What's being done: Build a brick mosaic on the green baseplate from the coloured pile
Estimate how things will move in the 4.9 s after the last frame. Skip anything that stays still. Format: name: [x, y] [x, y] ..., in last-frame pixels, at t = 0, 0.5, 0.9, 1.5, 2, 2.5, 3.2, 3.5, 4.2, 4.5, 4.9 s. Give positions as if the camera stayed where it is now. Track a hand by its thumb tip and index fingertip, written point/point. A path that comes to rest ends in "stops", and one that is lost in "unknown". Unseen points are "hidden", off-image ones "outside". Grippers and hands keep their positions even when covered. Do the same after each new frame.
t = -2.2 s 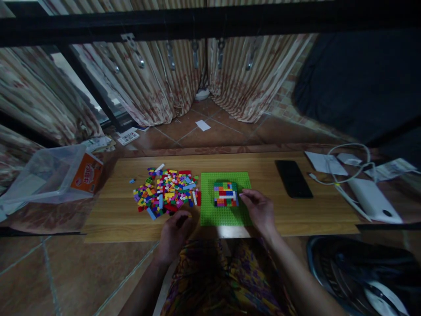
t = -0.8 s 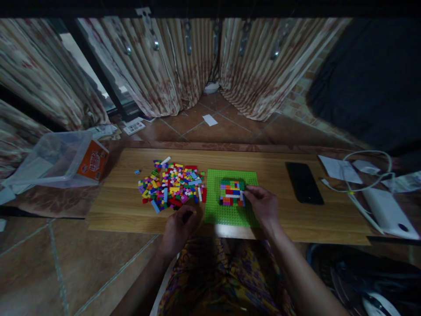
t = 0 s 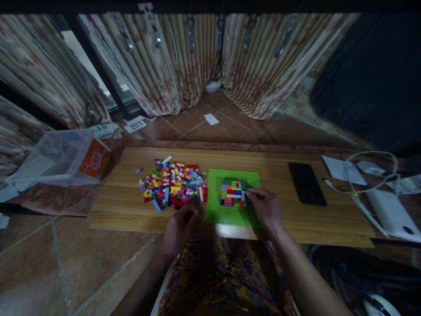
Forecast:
small white brick: hidden hidden hidden hidden hidden [207, 185] [218, 199] [246, 195] [244, 192] stops
left hand: [197, 215]/[197, 214] [197, 215]/[197, 214] [197, 215]/[197, 213] [197, 216]/[197, 215] [189, 216]/[191, 214] [181, 212]/[181, 206] stops
right hand: [246, 191]/[245, 191] [245, 190]/[244, 191] [245, 190]/[244, 191] [246, 190]/[245, 192] [231, 204]/[227, 203] [209, 188]/[205, 189] [221, 197]/[217, 199] [249, 195]/[246, 196] [246, 193]/[243, 193] stops

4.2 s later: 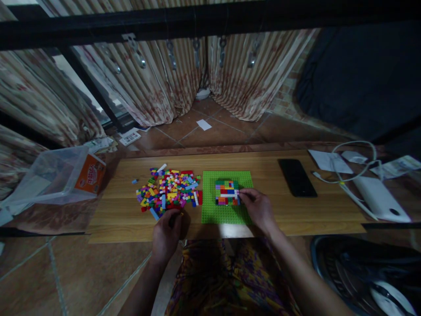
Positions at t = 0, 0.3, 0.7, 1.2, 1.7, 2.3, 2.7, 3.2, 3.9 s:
right hand: [239, 193]/[238, 193] [238, 191]/[239, 192] [237, 191]/[239, 192] [241, 193]/[241, 193] [194, 206]/[190, 208] [185, 203]/[184, 205] [182, 205]/[182, 206] [184, 208]/[181, 206] [186, 211]/[182, 213]

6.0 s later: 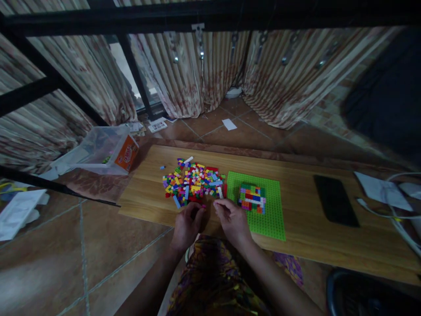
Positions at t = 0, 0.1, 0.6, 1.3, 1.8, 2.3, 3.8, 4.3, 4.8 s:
small magenta brick: [203, 207] [204, 206] [203, 206] [204, 206] [204, 206] [203, 207] [265, 225] [263, 213] [265, 210]
small lilac brick: [215, 203] [225, 205] [265, 204] stops
left hand: [204, 209]/[203, 213] [204, 209]/[203, 212] [205, 209]/[203, 210] [205, 209]/[203, 209] [205, 209]/[204, 210] [204, 210]/[204, 209] [266, 227]/[263, 234] [263, 219]/[265, 224] [256, 219]/[258, 220]
right hand: [217, 205]/[213, 205] [228, 208]/[223, 207] [268, 204]/[266, 207] [269, 201]/[265, 208] [267, 201]/[264, 207] [266, 203]/[264, 207] [269, 227]/[262, 226] [268, 215]/[262, 215] [272, 214]/[266, 212]

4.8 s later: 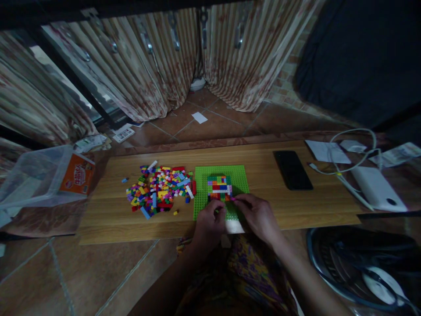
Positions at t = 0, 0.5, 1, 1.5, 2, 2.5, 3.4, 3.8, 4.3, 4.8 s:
green baseplate with brick mosaic: [221, 191] [221, 191] [221, 191] [221, 191] [221, 191] [220, 192] [216, 179] stops
small magenta brick: [232, 198] [234, 195] [231, 195] [231, 193] [230, 194] [229, 182] stops
left hand: [224, 209]/[227, 209] [226, 210]/[229, 202] [229, 212]/[231, 198] [224, 213]/[228, 201] [220, 213]/[223, 203] [205, 220]/[206, 208] [218, 204]/[216, 201] [216, 205]/[213, 201] [217, 205]/[214, 200] [216, 209]/[215, 202]
right hand: [237, 201]/[232, 201] [237, 195]/[236, 199] [233, 195]/[232, 200] [232, 192]/[232, 197] [231, 192]/[231, 197] [277, 181]/[279, 178] [279, 167]/[301, 163] [288, 168]/[297, 164] [298, 168]/[297, 169] [328, 167]/[319, 168]

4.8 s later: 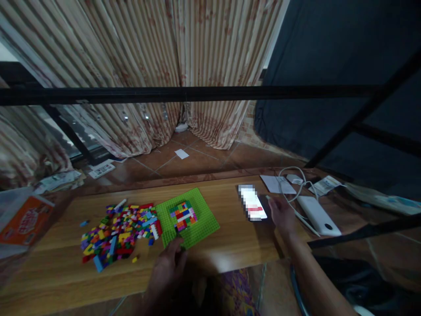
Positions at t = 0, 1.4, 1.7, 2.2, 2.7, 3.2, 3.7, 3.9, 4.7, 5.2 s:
small dark blue brick: [151, 241] [151, 241] [151, 241] [151, 241] [151, 241] [148, 248] [148, 253] [148, 253] [163, 244] [181, 245]
left hand: [181, 251]/[182, 242] [188, 249]/[192, 237] [176, 251]/[182, 242] [145, 258]/[149, 251] [141, 266]/[145, 265] [143, 269]/[147, 268] [146, 278]/[147, 284] [147, 276]/[149, 280] [147, 271]/[152, 269] [149, 267]/[152, 266]
right hand: [273, 200]/[271, 201] [196, 238]/[194, 239] [193, 242]/[194, 238] [183, 244]/[185, 240] [157, 242]/[157, 240] [150, 244]/[147, 244] [147, 255]/[144, 253] [145, 257]/[144, 253] [165, 245]/[158, 244] [183, 241]/[181, 245]

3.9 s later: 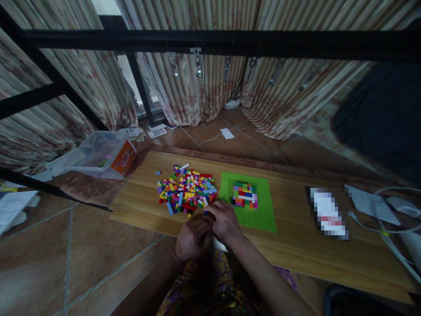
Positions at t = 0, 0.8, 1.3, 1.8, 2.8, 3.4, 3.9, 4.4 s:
small dark blue brick: [207, 214] [227, 214] [245, 221] [259, 208] [252, 197] [254, 196] stops
left hand: [210, 233]/[211, 237] [211, 229]/[213, 229] [211, 227]/[213, 227] stops
right hand: [205, 216]/[203, 212] [230, 215]/[221, 211] [251, 219]/[243, 221] [263, 210]/[258, 210] [254, 199]/[250, 200] [258, 199]/[255, 195] [251, 196]/[256, 191] [250, 196]/[255, 190]

